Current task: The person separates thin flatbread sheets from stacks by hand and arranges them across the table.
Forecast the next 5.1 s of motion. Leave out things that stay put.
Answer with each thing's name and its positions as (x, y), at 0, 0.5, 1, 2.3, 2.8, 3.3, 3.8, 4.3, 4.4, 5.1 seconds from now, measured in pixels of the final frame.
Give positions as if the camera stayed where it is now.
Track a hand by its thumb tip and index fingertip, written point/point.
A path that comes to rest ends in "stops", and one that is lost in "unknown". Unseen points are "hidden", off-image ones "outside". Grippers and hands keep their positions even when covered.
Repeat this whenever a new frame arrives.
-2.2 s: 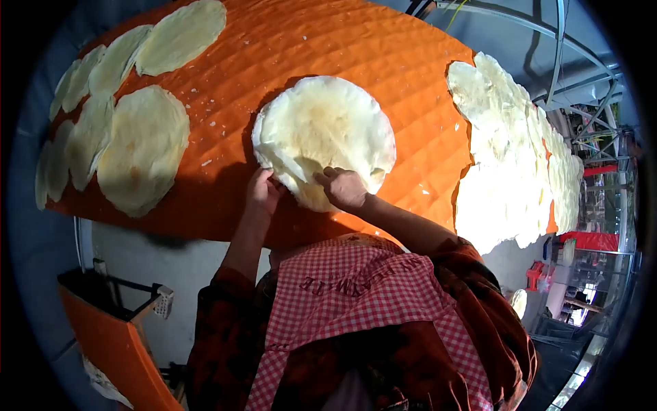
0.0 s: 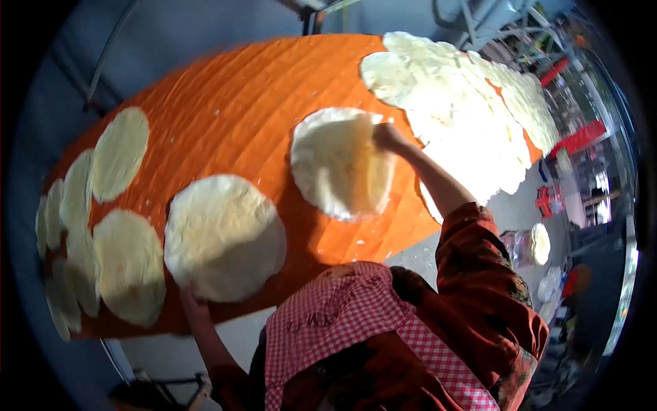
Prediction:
round pale flatbread sheet: (342, 164) (339, 37) (387, 42) hidden hidden (373, 46) stops
round pale flatbread sheet: (224, 238) (225, 237) (230, 233) hidden hidden (235, 214) (232, 217) (283, 130) (340, 104) (400, 132)
left hand: (189, 287)/(191, 279) (215, 291)/(212, 285) (229, 286)/(228, 283) unknown
right hand: (378, 143)/(380, 141) (387, 6)/(385, 7) (366, 96)/(364, 97) unknown

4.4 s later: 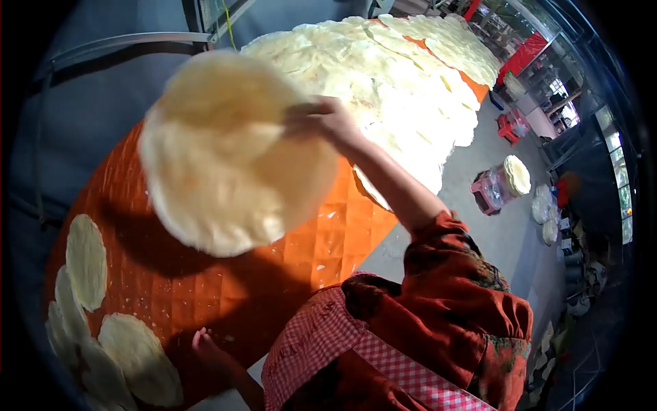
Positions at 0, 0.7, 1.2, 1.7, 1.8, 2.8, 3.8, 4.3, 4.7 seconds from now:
round pale flatbread sheet: (234, 154) (320, 140) (320, 140) (320, 140) (320, 140) hidden hidden hidden hidden
round pale flatbread sheet: (142, 359) (142, 359) (145, 354) (119, 338) (112, 336) (330, 137) hidden hidden hidden
round pale flatbread sheet: hidden hidden hidden hidden hidden (176, 331) (168, 321) (168, 321) (151, 287)
left hand: (205, 335)/(199, 331) (226, 322)/(216, 321) (188, 398)/(184, 394) outside/(143, 403) (135, 404)/(132, 392) (156, 368)/(159, 354) (156, 382)/(157, 363) (156, 389)/(158, 367) (186, 379)/(184, 368)
right hand: (298, 123)/(289, 118) (243, 264)/(242, 266) (155, 355)/(159, 352) (93, 354)/(89, 345) (91, 384)/(87, 376) (343, 171)/(342, 177) (192, 388)/(171, 367) (183, 372)/(177, 365) (152, 292)/(151, 294)

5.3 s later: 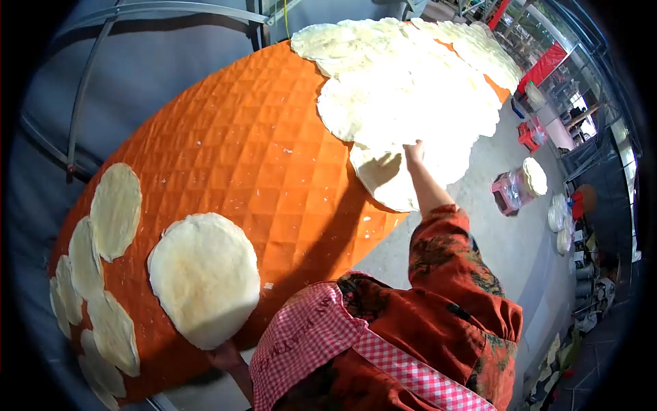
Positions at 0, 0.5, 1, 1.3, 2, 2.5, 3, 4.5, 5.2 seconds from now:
round pale flatbread sheet: (204, 279) (188, 281) (136, 298) hidden hidden hidden hidden hidden hidden
round pale flatbread sheet: hidden hidden (200, 290) (196, 275) (195, 277) (197, 275) (195, 274) (293, 89) (293, 89)
left hand: (202, 345)/(202, 329) (194, 328)/(195, 313) (191, 344)/(192, 325) (193, 337)/(194, 323) (184, 338)/(187, 320) (189, 328)/(191, 318) (191, 325)/(189, 315) (193, 330)/(196, 319) (188, 322)/(188, 309)
right hand: (402, 143)/(411, 139) (222, 325)/(205, 308) (157, 288)/(156, 286) (220, 303)/(216, 302) (214, 307)/(209, 304) (218, 316)/(209, 305) (213, 335)/(198, 310) (266, 171)/(261, 164) (210, 295)/(207, 289)

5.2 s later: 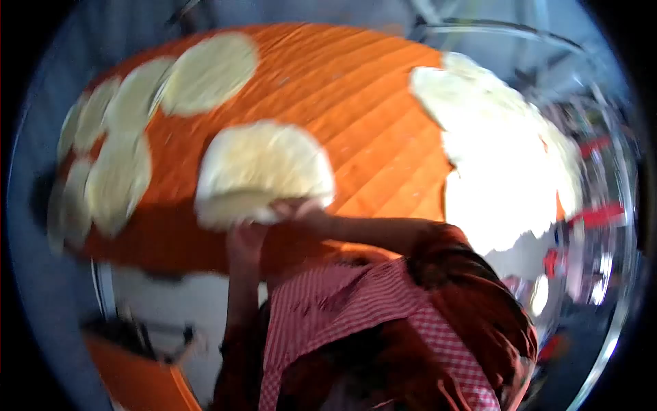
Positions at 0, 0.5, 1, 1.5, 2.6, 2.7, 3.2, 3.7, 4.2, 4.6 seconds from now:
round pale flatbread sheet: (265, 173) (381, 28) (429, 67) (429, 67) (429, 67) (429, 67) (429, 67) (429, 67) hidden hidden
round pale flatbread sheet: (209, 73) (209, 73) (209, 73) (211, 74) (289, 159) (290, 161) (301, 161) (301, 165) (444, 64) (463, 72)
left hand: (239, 217)/(245, 205) (271, 180)/(259, 170) (278, 175)/(271, 166) (274, 175)/(266, 163) (247, 190)/(266, 180) (247, 184)/(266, 174) (245, 201)/(271, 182) (268, 216)/(271, 205) (288, 197)/(279, 186) (288, 200)/(280, 193)
right hand: (280, 206)/(278, 198) (454, 41)/(444, 37) (423, 76)/(435, 85) (243, 71)/(244, 76) (282, 223)/(280, 199) (286, 219)/(282, 196) (287, 213)/(284, 199) (319, 181)/(320, 177) (438, 91)/(439, 88) (479, 91)/(478, 89)

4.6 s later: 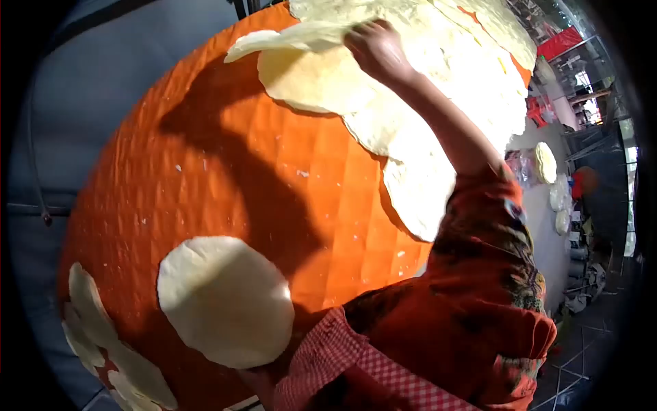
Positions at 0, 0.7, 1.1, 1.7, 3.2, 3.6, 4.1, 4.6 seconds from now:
round pale flatbread sheet: (303, 39) (331, 249) (331, 249) (331, 249) hidden hidden hidden hidden
round pale flatbread sheet: (226, 301) (223, 307) (205, 302) (378, 230) (351, 253) stops
round pale flatbread sheet: hidden hidden (217, 310) (216, 319) (206, 21) (283, 25) stops
round pale flatbread sheet: hidden hidden hidden hidden (207, 337) (206, 334) (189, 357) (187, 361)
left hand: (245, 342)/(235, 335) (235, 361)/(230, 351) (218, 369)/(216, 356) (219, 395)/(219, 380) (225, 378)/(217, 372) (215, 377)/(213, 368) (213, 387)/(205, 372) (208, 385)/(203, 373)
right hand: (352, 46)/(348, 44) (259, 364)/(247, 353) (240, 342)/(240, 341) (435, 274)/(434, 268) (252, 6)/(248, 11) (207, 240)/(203, 231) (226, 386)/(213, 370) (210, 382)/(208, 374)

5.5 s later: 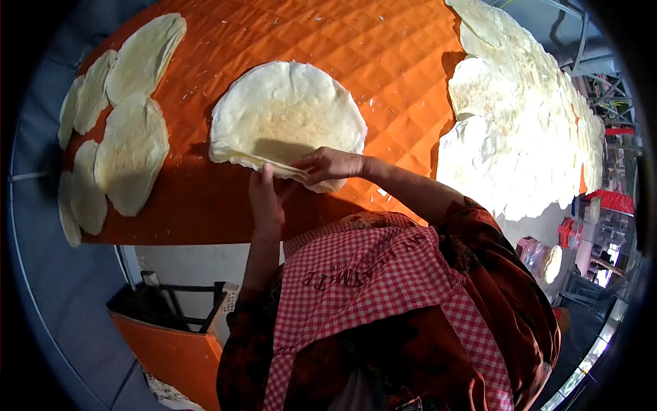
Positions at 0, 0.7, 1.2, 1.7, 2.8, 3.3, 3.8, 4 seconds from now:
round pale flatbread sheet: (287, 121) (287, 123) (335, 74) outside outside stops
round pale flatbread sheet: hidden (280, 181) (275, 150) (270, 147) (472, 43) (465, 37) (394, 9) (394, 9)
left hand: (267, 165)/(270, 160) (271, 183)/(267, 175) (228, 203)/(226, 198) (247, 225)/(242, 218) (267, 158)/(251, 151) (266, 156)/(247, 148) (209, 185)/(203, 177) (185, 199)/(182, 193)
right hand: (307, 180)/(293, 169) (292, 153)/(290, 152) (393, 35)/(396, 34) outside/(476, 0) (500, 70)/(500, 71) (518, 66)/(523, 62) (167, 64)/(167, 67) (150, 62)/(159, 61)

